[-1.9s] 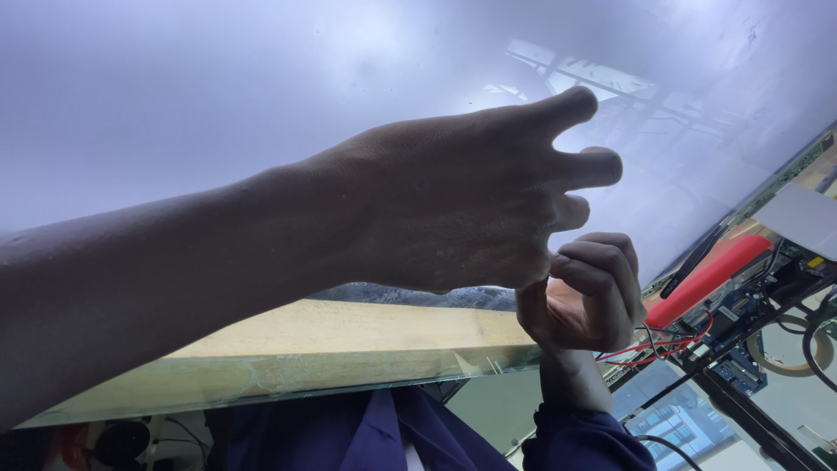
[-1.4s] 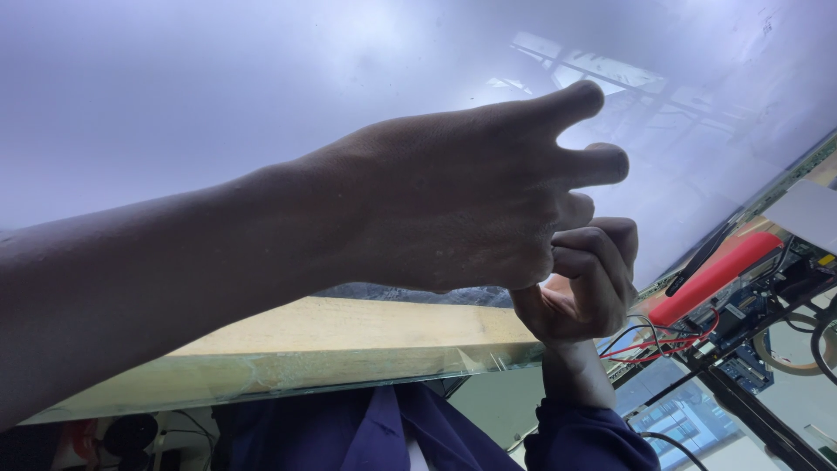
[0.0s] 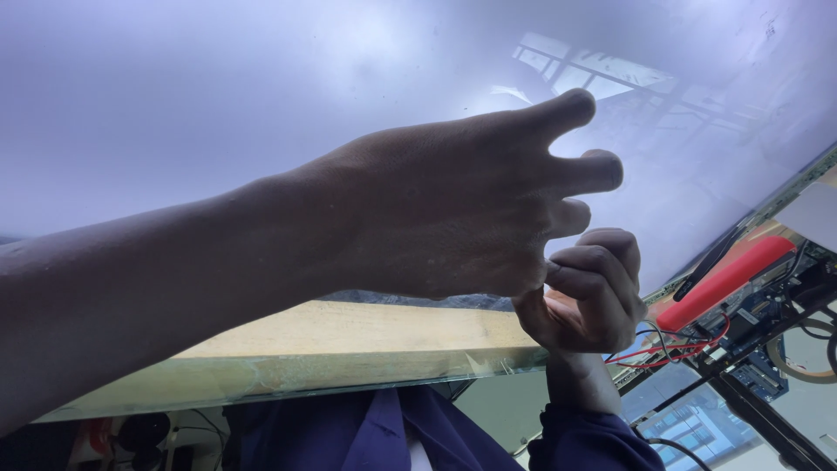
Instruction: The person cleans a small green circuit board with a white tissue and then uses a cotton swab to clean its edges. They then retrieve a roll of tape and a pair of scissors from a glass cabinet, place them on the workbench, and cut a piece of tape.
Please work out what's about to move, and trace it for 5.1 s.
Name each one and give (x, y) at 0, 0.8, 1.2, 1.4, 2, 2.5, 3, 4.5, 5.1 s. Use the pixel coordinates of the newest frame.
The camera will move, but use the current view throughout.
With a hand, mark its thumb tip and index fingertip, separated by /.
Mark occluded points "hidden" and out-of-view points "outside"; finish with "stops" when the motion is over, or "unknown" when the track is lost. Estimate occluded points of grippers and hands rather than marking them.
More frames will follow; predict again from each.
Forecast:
small green circuit board: hidden hidden hidden hidden (537, 241) (524, 231) (521, 227) hidden hidden
small white cleaning wad: hidden (538, 253) (571, 255) (555, 251) (566, 239) hidden hidden hidden hidden
left hand: (526, 240)/(445, 253) (522, 243)/(433, 257) (504, 241)/(420, 260) (515, 247)/(424, 265) (498, 246)/(439, 254) (484, 253)/(487, 239) (473, 250)/(487, 227) (551, 240)/(475, 247) (538, 246)/(443, 257)
right hand: (528, 265)/(546, 281) (545, 241)/(548, 262) (577, 248)/(588, 262) (563, 246)/(574, 257) (588, 241)/(591, 261) outside outside (542, 259)/(562, 291) (543, 254)/(555, 270)

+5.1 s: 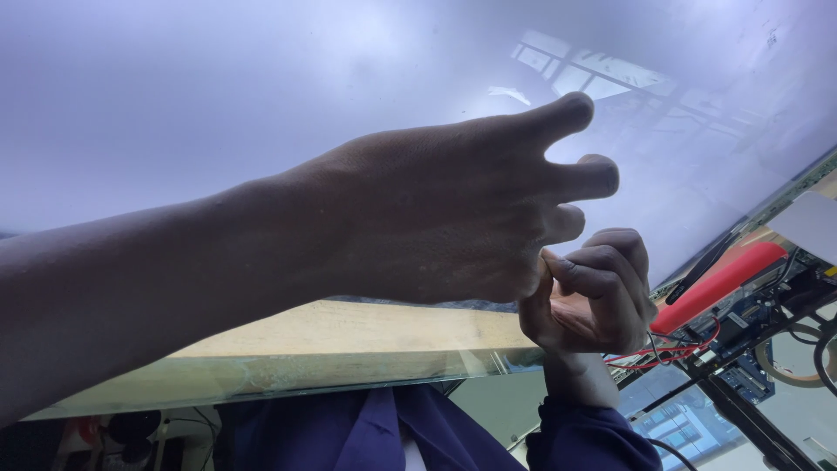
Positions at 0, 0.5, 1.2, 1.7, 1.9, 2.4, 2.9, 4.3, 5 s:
small green circuit board: hidden hidden (537, 203) (536, 221) (534, 222) (534, 221) (531, 223) (535, 224) (564, 235)
small white cleaning wad: hidden hidden hidden hidden hidden (564, 225) (562, 215) (534, 245) (559, 250)
left hand: (528, 245)/(435, 254) (517, 239)/(431, 253) (492, 240)/(415, 252) (515, 239)/(428, 250) (512, 236)/(428, 249) (515, 236)/(443, 244) (510, 241)/(453, 244) (509, 223)/(433, 241) (551, 211)/(546, 232)
right hand: (534, 252)/(545, 268) (544, 242)/(551, 261) (548, 233)/(557, 253) (560, 223)/(560, 244) (565, 224)/(569, 249) (568, 220)/(573, 250) (562, 213)/(566, 243) (541, 242)/(543, 266) (565, 243)/(574, 265)

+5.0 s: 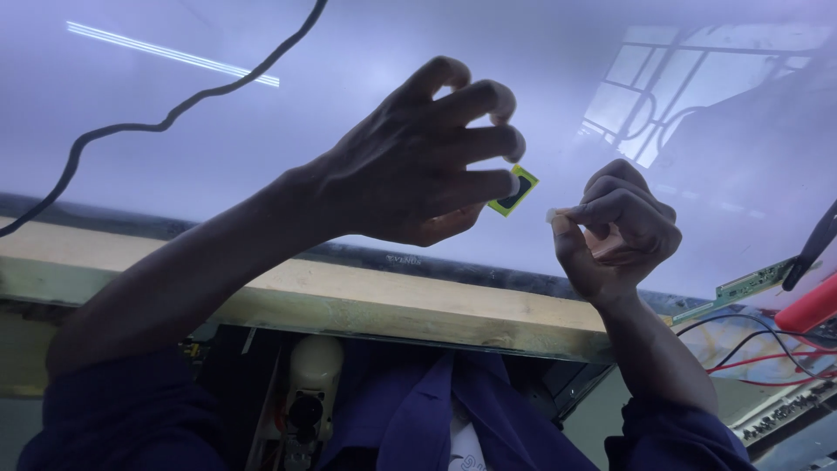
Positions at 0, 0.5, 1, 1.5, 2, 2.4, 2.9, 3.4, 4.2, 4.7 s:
small green circuit board: (513, 190) (511, 188) (505, 194) (496, 190) stops
small white cleaning wad: (553, 215) (559, 212) (532, 208) (512, 210) (502, 209) (511, 210) (511, 205) (509, 198) (519, 187) (522, 175)
left hand: (502, 173)/(493, 188) (497, 202)/(473, 190) (483, 202)/(470, 204) (469, 190)/(458, 202) stops
right hand: (557, 208)/(570, 227) (564, 204)/(577, 221) (540, 204)/(549, 218) (517, 207)/(519, 223) (509, 206)/(510, 219) (514, 207)/(518, 226) (515, 202)/(516, 219) (514, 194)/(519, 213) (523, 180)/(531, 209) (530, 170)/(534, 199)

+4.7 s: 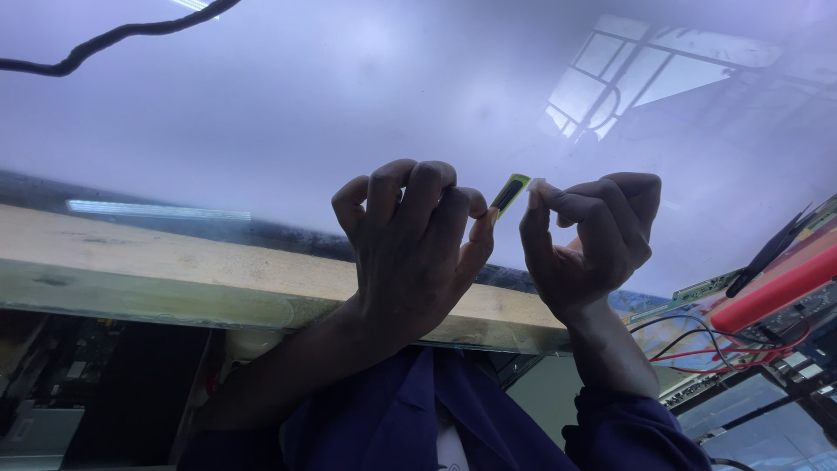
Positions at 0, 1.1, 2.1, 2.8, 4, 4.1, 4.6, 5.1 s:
small green circuit board: (509, 195) outside outside outside outside outside outside outside
left hand: (476, 198)/(468, 212) outside outside outside outside outside outside outside
right hand: (544, 179)/(546, 212) outside (361, 301)/(362, 294) (371, 260)/(386, 253) (391, 434)/(391, 403) (365, 357)/(389, 314) (359, 373)/(355, 351) outside

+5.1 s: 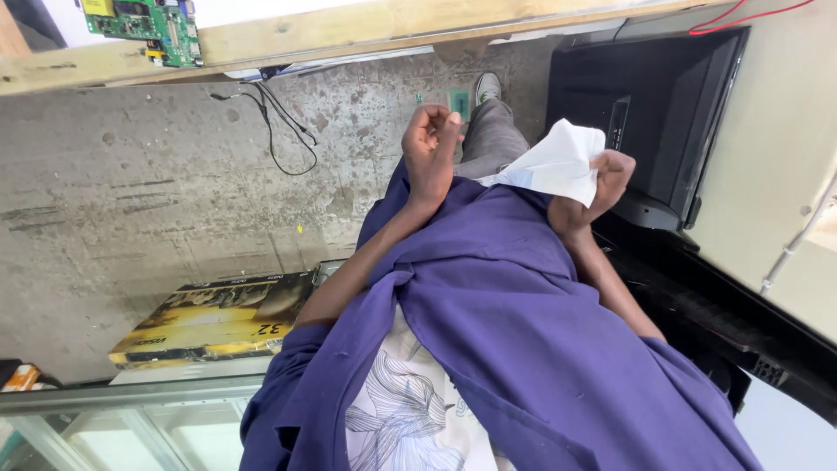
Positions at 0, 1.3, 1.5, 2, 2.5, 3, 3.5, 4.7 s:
small green circuit board: (459, 105) (501, 112) (506, 114) (497, 114) (499, 118) (496, 119) stops
left hand: (454, 115)/(455, 122) (489, 122)/(484, 130) (492, 125)/(486, 133) (485, 124)/(479, 133) (488, 130)/(480, 137) (483, 131)/(476, 136) (487, 135)/(479, 140) (481, 134)/(475, 140)
right hand: (572, 158)/(588, 159) (505, 137)/(507, 137) (496, 145)/(503, 134) (499, 143)/(506, 133) (496, 141)/(501, 130) (499, 138)/(504, 120) (497, 134)/(499, 120) (505, 121)/(504, 123)

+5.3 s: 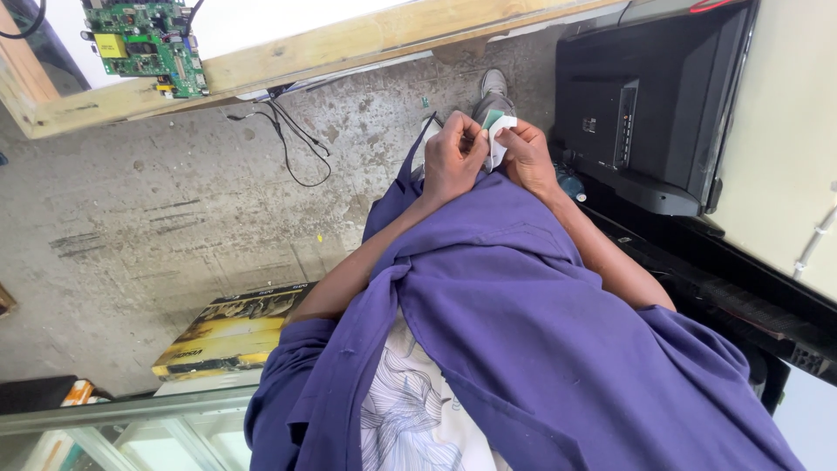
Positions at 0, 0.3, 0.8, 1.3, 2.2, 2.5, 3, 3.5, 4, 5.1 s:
small green circuit board: (492, 120) (487, 119) (487, 117) (441, 62) outside outside outside outside outside hidden
left hand: (479, 132)/(475, 140) (474, 129)/(471, 139) (474, 130)/(472, 137) (432, 76)/(427, 88) outside outside outside outside outside outside
right hand: (491, 134)/(492, 132) (496, 136)/(497, 134) (485, 143)/(487, 136) (528, 117)/(527, 122) (571, 83)/(559, 78) (590, 128)/(584, 128) (571, 4)/(561, 2) outside outside outside

